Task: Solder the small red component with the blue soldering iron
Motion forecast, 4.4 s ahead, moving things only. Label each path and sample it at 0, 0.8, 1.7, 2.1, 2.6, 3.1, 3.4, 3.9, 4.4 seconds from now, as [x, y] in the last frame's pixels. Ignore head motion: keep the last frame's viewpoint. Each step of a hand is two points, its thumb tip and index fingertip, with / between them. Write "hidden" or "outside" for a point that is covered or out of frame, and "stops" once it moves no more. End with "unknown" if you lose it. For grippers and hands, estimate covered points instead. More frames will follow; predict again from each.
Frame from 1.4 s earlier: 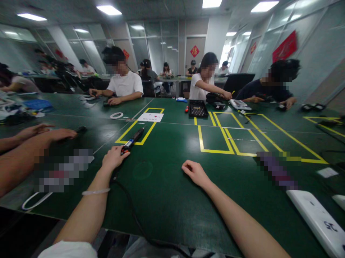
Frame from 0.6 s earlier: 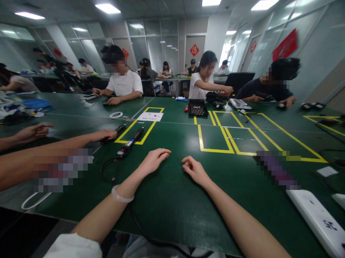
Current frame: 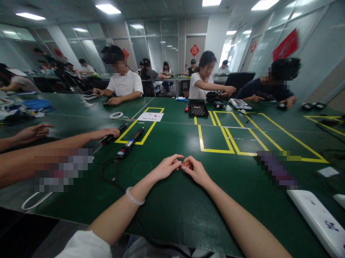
blue and black corded soldering iron: [132, 143] [132, 143] [133, 140] [134, 140] [165, 146] [188, 154] [188, 154] [189, 152] [155, 143]
left hand: [182, 163]/[185, 159] [182, 165]/[184, 163] [140, 149]/[134, 141] [134, 153]/[129, 147] [161, 159]/[160, 148] [180, 170]/[182, 156] [181, 171]/[183, 156] [182, 167]/[182, 154] [150, 154]/[148, 145]

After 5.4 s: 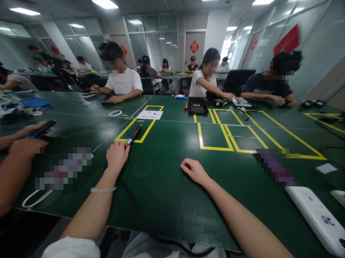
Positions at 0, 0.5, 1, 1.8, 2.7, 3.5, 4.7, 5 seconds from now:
blue and black corded soldering iron: [132, 137] [132, 140] [132, 140] [132, 140] [133, 139] [183, 152] [169, 145] [142, 139]
left hand: [129, 147]/[126, 147] [180, 158]/[184, 153] [181, 160]/[185, 157] [181, 163]/[181, 162] [135, 152]/[130, 143] [176, 168]/[179, 153] [163, 158]/[164, 146] [139, 148]/[137, 142]
right hand: [182, 166]/[183, 169] [182, 166]/[181, 160] [183, 162]/[183, 163] [182, 163]/[184, 160] [181, 164]/[183, 163] [181, 166]/[183, 165] stops

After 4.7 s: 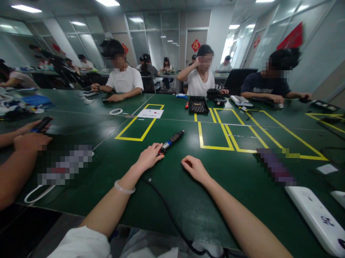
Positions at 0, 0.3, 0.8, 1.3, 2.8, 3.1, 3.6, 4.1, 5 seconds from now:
blue and black corded soldering iron: [169, 143] [143, 137] [130, 135] [128, 135] [130, 136] [130, 136] [130, 136] [141, 135] [186, 153]
left hand: [163, 156]/[164, 145] [140, 146]/[137, 140] [127, 146]/[123, 141] [124, 142]/[120, 143] [181, 163]/[182, 161] [179, 160]/[180, 161] [130, 148]/[123, 142] [142, 149]/[137, 141] [177, 169]/[182, 155]

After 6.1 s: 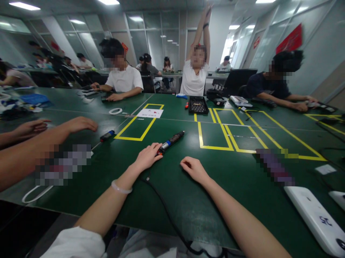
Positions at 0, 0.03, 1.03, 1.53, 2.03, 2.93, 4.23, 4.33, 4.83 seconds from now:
blue and black corded soldering iron: [168, 144] [165, 143] [130, 135] [130, 134] [130, 136] [130, 136] [134, 135] [140, 135] [177, 146]
left hand: [162, 156]/[162, 145] [159, 154]/[159, 144] [126, 142]/[122, 143] [125, 142]/[120, 143] [156, 142]/[158, 141] [181, 163]/[181, 160] [134, 148]/[130, 140] [139, 148]/[136, 140] [172, 161]/[173, 148]

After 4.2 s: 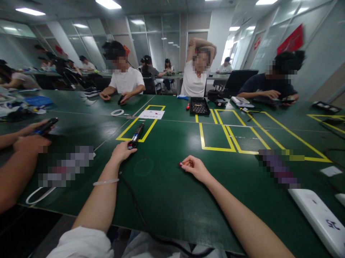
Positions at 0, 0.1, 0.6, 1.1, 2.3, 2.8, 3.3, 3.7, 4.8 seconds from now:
blue and black corded soldering iron: [136, 136] [142, 136] [179, 147] [188, 151] [152, 138] [130, 136] [130, 136] stops
small red component: [181, 164] [181, 164] [181, 163] [181, 164] hidden hidden hidden [153, 143] [181, 162]
left hand: [136, 149]/[132, 141] [141, 150]/[138, 142] [174, 162]/[175, 149] [179, 168]/[184, 154] [148, 150]/[146, 142] [127, 146]/[123, 140] [124, 144]/[121, 145] [151, 146]/[153, 144] [182, 165]/[183, 162]

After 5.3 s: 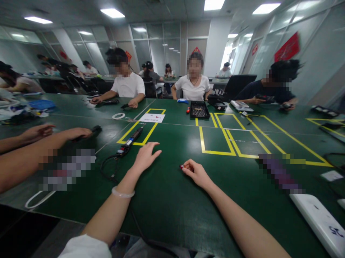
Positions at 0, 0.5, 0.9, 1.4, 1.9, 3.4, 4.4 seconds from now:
blue and black corded soldering iron: [130, 142] [131, 141] [135, 140] [168, 146] [186, 155] [141, 142] [130, 142]
small red component: [182, 167] [181, 168] [181, 167] [181, 167] [179, 169] hidden [171, 154]
left hand: [160, 151]/[159, 145] [128, 154]/[124, 145] [135, 153]/[131, 145] [164, 162]/[165, 150] [176, 174]/[181, 159] [137, 153]/[134, 144] [168, 159]/[171, 155]

